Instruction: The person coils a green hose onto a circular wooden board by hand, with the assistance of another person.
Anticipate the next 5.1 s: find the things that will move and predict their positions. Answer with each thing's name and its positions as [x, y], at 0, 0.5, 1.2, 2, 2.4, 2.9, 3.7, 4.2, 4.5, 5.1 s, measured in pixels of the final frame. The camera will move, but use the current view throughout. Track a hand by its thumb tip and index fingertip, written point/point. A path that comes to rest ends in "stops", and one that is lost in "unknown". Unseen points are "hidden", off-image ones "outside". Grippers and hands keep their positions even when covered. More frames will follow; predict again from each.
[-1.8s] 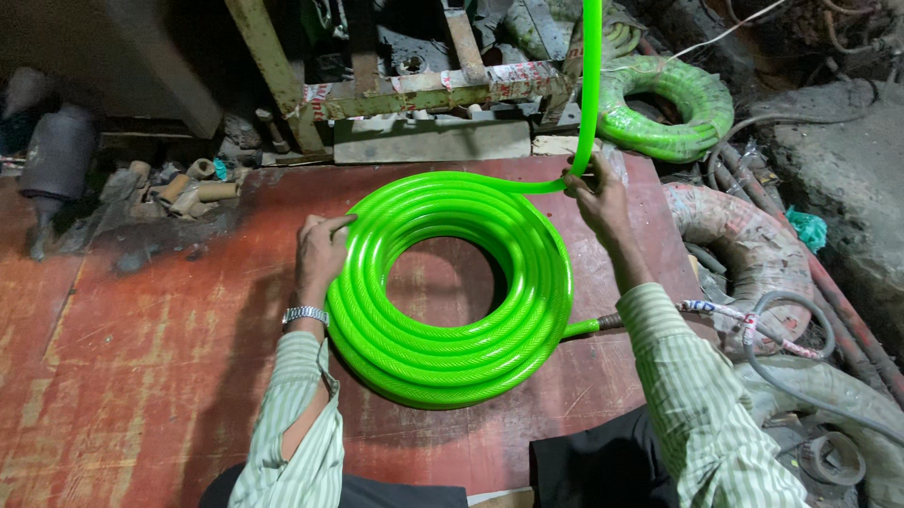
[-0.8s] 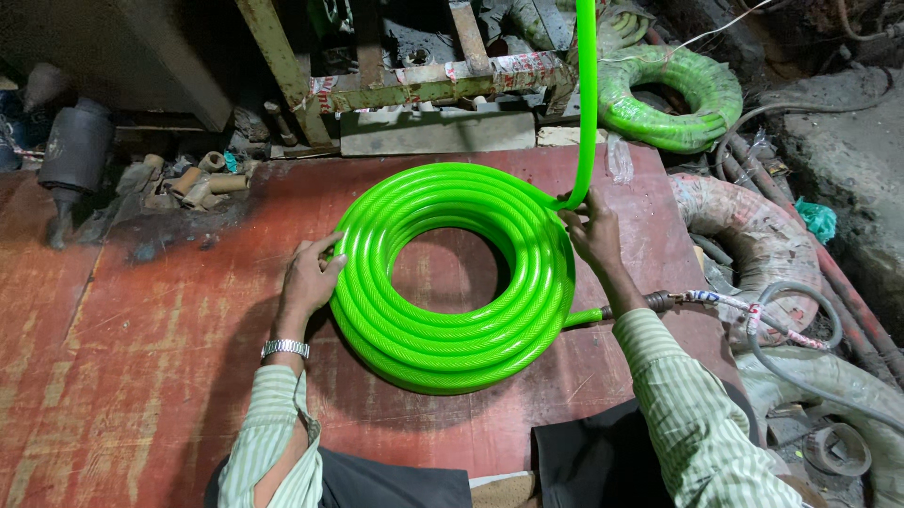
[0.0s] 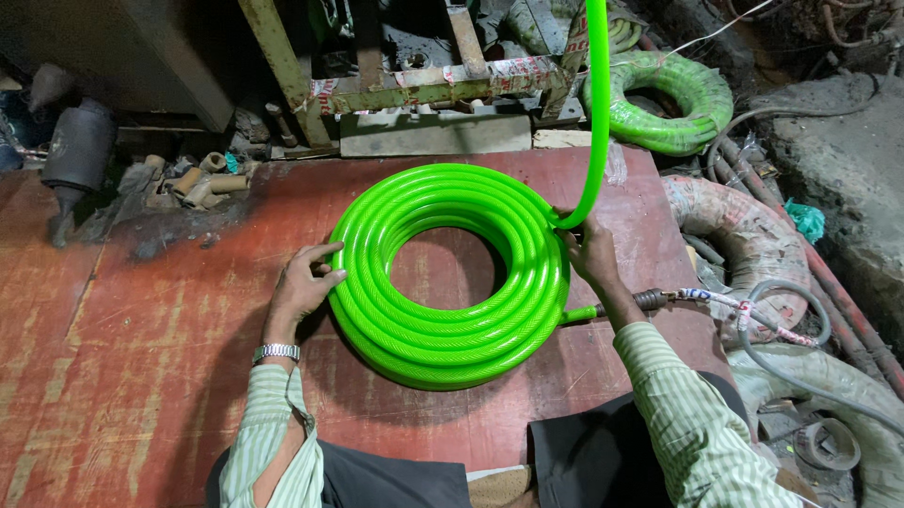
left hand: [343, 272]/[340, 244] [372, 242]/[365, 224] [496, 58]/[468, 38] [451, 146]/[457, 134] [463, 177]/[467, 162] [463, 217]/[468, 198] [471, 268]/[481, 253] [456, 252]/[466, 257] [430, 248]/[382, 197] [406, 256]/[388, 227]
right hand: [557, 227]/[564, 213] [562, 243]/[551, 214] [566, 257]/[544, 229] [559, 226]/[565, 216] [562, 234]/[570, 212] [561, 241]/[570, 219] [567, 257]/[572, 237] [560, 276]/[578, 254] [556, 279]/[578, 257] [555, 290]/[580, 266]

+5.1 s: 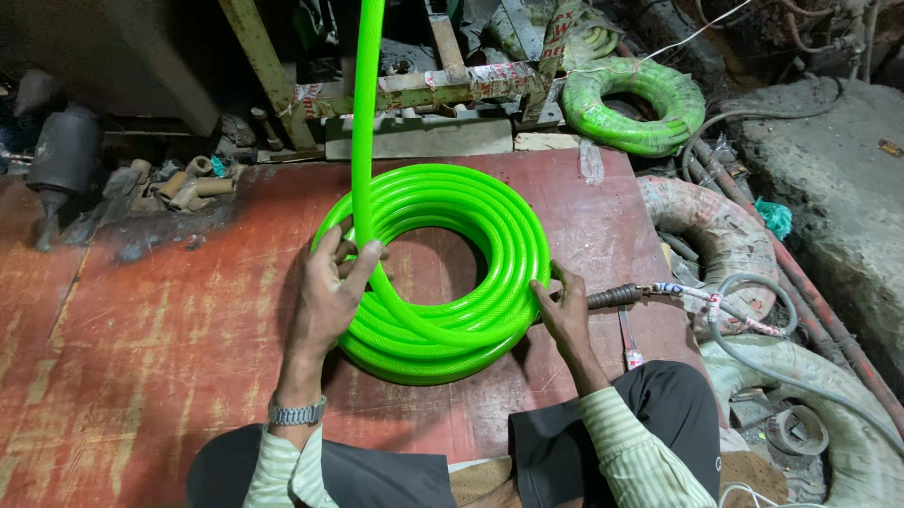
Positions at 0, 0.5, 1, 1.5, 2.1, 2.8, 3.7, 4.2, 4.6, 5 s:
left hand: [381, 247]/[364, 220] [389, 281]/[377, 245] [371, 296]/[360, 271] [362, 306]/[350, 283] [317, 270]/[319, 268] [323, 282]/[308, 273] [321, 287]/[310, 279] [315, 278]/[302, 273] [311, 253]/[300, 241] [314, 253]/[305, 225]
right hand: [532, 282]/[555, 260] [535, 288]/[556, 264] [533, 294]/[557, 270] [532, 291]/[554, 269] [471, 366]/[466, 350] [464, 368]/[463, 361] [403, 375]/[400, 365] [376, 365]/[370, 353] [361, 344]/[366, 334] [329, 209]/[348, 198]

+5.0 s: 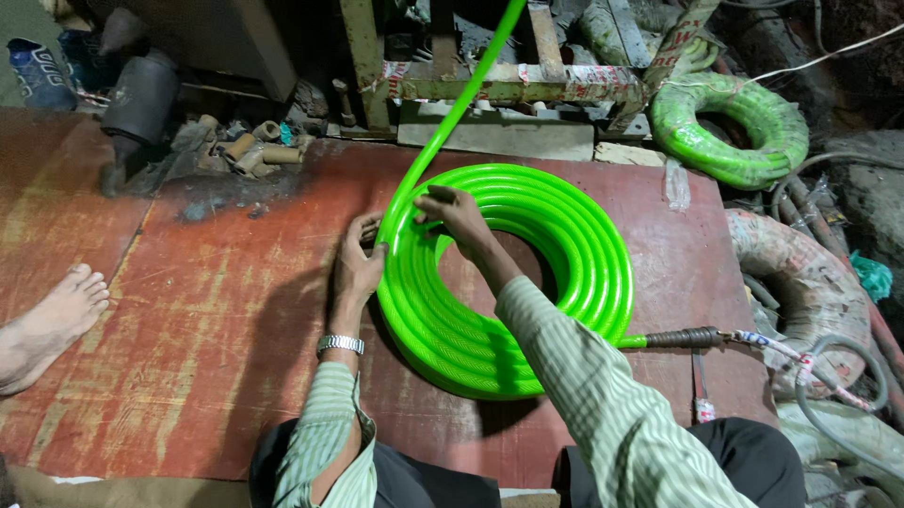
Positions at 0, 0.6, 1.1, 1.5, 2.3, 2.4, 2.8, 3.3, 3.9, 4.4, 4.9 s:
left hand: [386, 245]/[381, 214] [379, 244]/[389, 216] [377, 243]/[389, 216] [376, 242]/[388, 217] [377, 240]/[390, 219] [377, 240]/[391, 218] [382, 241]/[392, 215] [380, 237]/[386, 213] [387, 227]/[393, 205] [388, 229]/[396, 208] [360, 219]/[364, 203]
right hand: [413, 202]/[428, 191] [489, 99]/[483, 117] outside [692, 3]/outside [657, 94]/[664, 70] [660, 104]/[670, 81] [649, 123]/[662, 98] [650, 151]/[661, 134] [644, 192]/[651, 176] [641, 213]/[649, 199] [632, 231]/[644, 218]

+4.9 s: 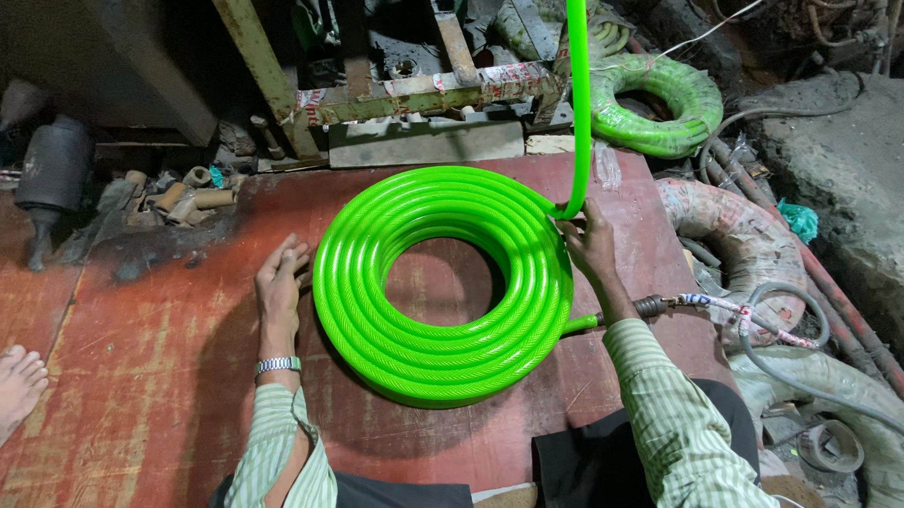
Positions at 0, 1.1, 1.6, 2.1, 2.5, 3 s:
left hand: [291, 252]/[294, 235] [348, 258]/[351, 241] [560, 245]/[573, 223] [521, 268]/[514, 252] [546, 262]/[540, 243] [548, 255]/[546, 244]
right hand: [559, 218]/[567, 204] [543, 257]/[570, 221] [539, 269]/[552, 234] [542, 271]/[551, 240] [570, 258]/[575, 221] [570, 261]/[567, 224]

